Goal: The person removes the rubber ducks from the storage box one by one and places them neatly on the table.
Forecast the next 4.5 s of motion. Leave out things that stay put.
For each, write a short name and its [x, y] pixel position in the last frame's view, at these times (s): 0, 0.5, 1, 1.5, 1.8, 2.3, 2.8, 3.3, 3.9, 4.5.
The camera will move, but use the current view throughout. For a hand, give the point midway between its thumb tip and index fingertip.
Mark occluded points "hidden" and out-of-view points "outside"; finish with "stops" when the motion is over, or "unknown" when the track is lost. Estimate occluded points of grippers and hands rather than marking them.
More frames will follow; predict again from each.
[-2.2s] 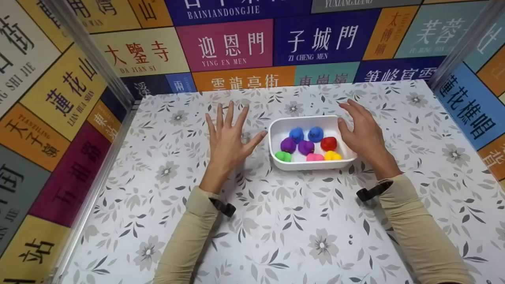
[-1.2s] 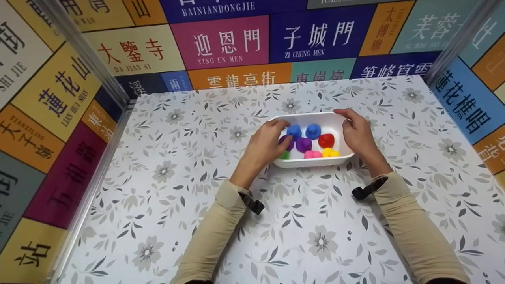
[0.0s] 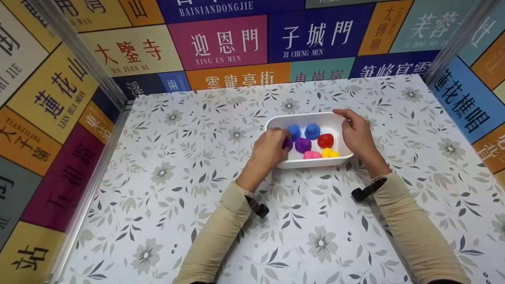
purple rubber duck: [287, 144] [288, 143] [288, 138] [280, 126] [272, 122] [258, 118] [252, 125] [253, 132] stops
left hand: [293, 140] [295, 141] [298, 135] [289, 123] [281, 120] [268, 116] [262, 122] [262, 127] [264, 128] [270, 121]

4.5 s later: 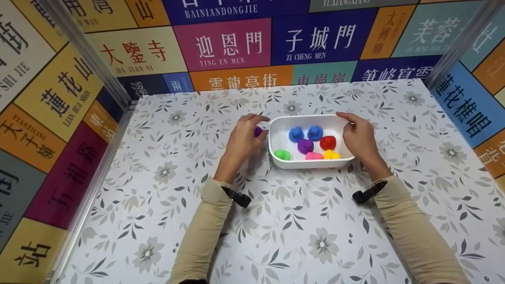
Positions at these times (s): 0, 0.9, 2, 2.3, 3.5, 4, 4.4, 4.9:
green rubber duck: [282, 155] [282, 155] [286, 155] [286, 155] [291, 142] [290, 136] [286, 136] [275, 128]
left hand: [272, 123] [295, 141] [289, 149] [290, 149] [298, 137] [297, 136] [291, 135] [281, 126]

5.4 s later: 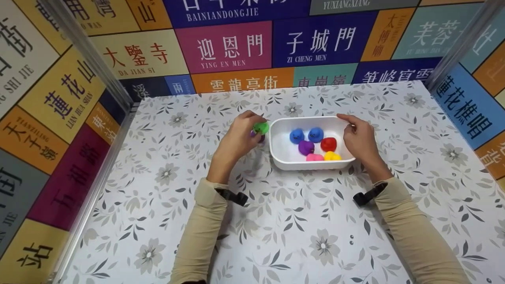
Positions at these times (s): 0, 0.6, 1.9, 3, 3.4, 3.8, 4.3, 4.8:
green rubber duck: [261, 128] [249, 129] [244, 135] stops
left hand: [268, 125] [255, 125] [250, 131] [279, 127] [287, 131] [294, 133] [303, 133] [304, 134]

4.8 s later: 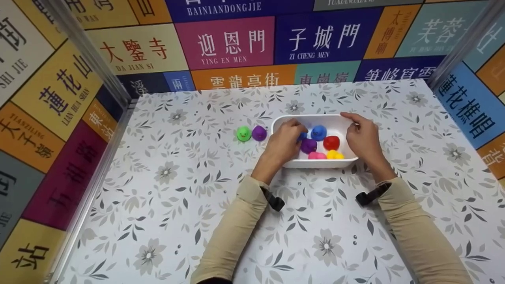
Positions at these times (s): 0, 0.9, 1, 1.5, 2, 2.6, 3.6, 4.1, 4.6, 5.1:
blue rubber duck: [303, 136] [300, 135] [300, 135] [299, 133] [300, 131] [287, 130] [271, 125] [252, 126] [243, 128] [232, 125]
left hand: [307, 133] [302, 132] [301, 132] [305, 130] [309, 127] [295, 126] [279, 121] [260, 121] [251, 123] [241, 121]

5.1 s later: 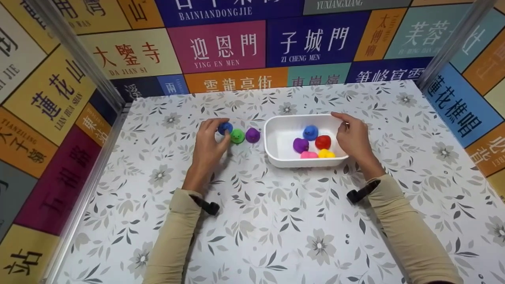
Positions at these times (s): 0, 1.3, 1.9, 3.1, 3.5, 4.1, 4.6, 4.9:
left hand: [233, 123] [230, 133] [232, 128] [267, 129] [285, 128] [296, 129] [310, 134] [311, 136]

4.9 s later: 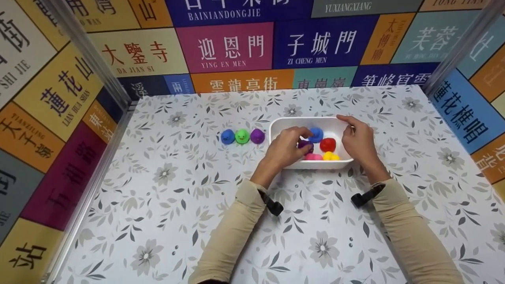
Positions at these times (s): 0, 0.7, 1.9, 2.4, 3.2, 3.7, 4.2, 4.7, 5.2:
purple rubber duck: [306, 146] [305, 145] [305, 142] [302, 138] [281, 134] [272, 132] [258, 132] [243, 133] [231, 131]
left hand: [316, 138] [317, 143] [314, 140] [310, 137] [289, 130] [278, 128] [265, 126] [249, 128] [238, 127]

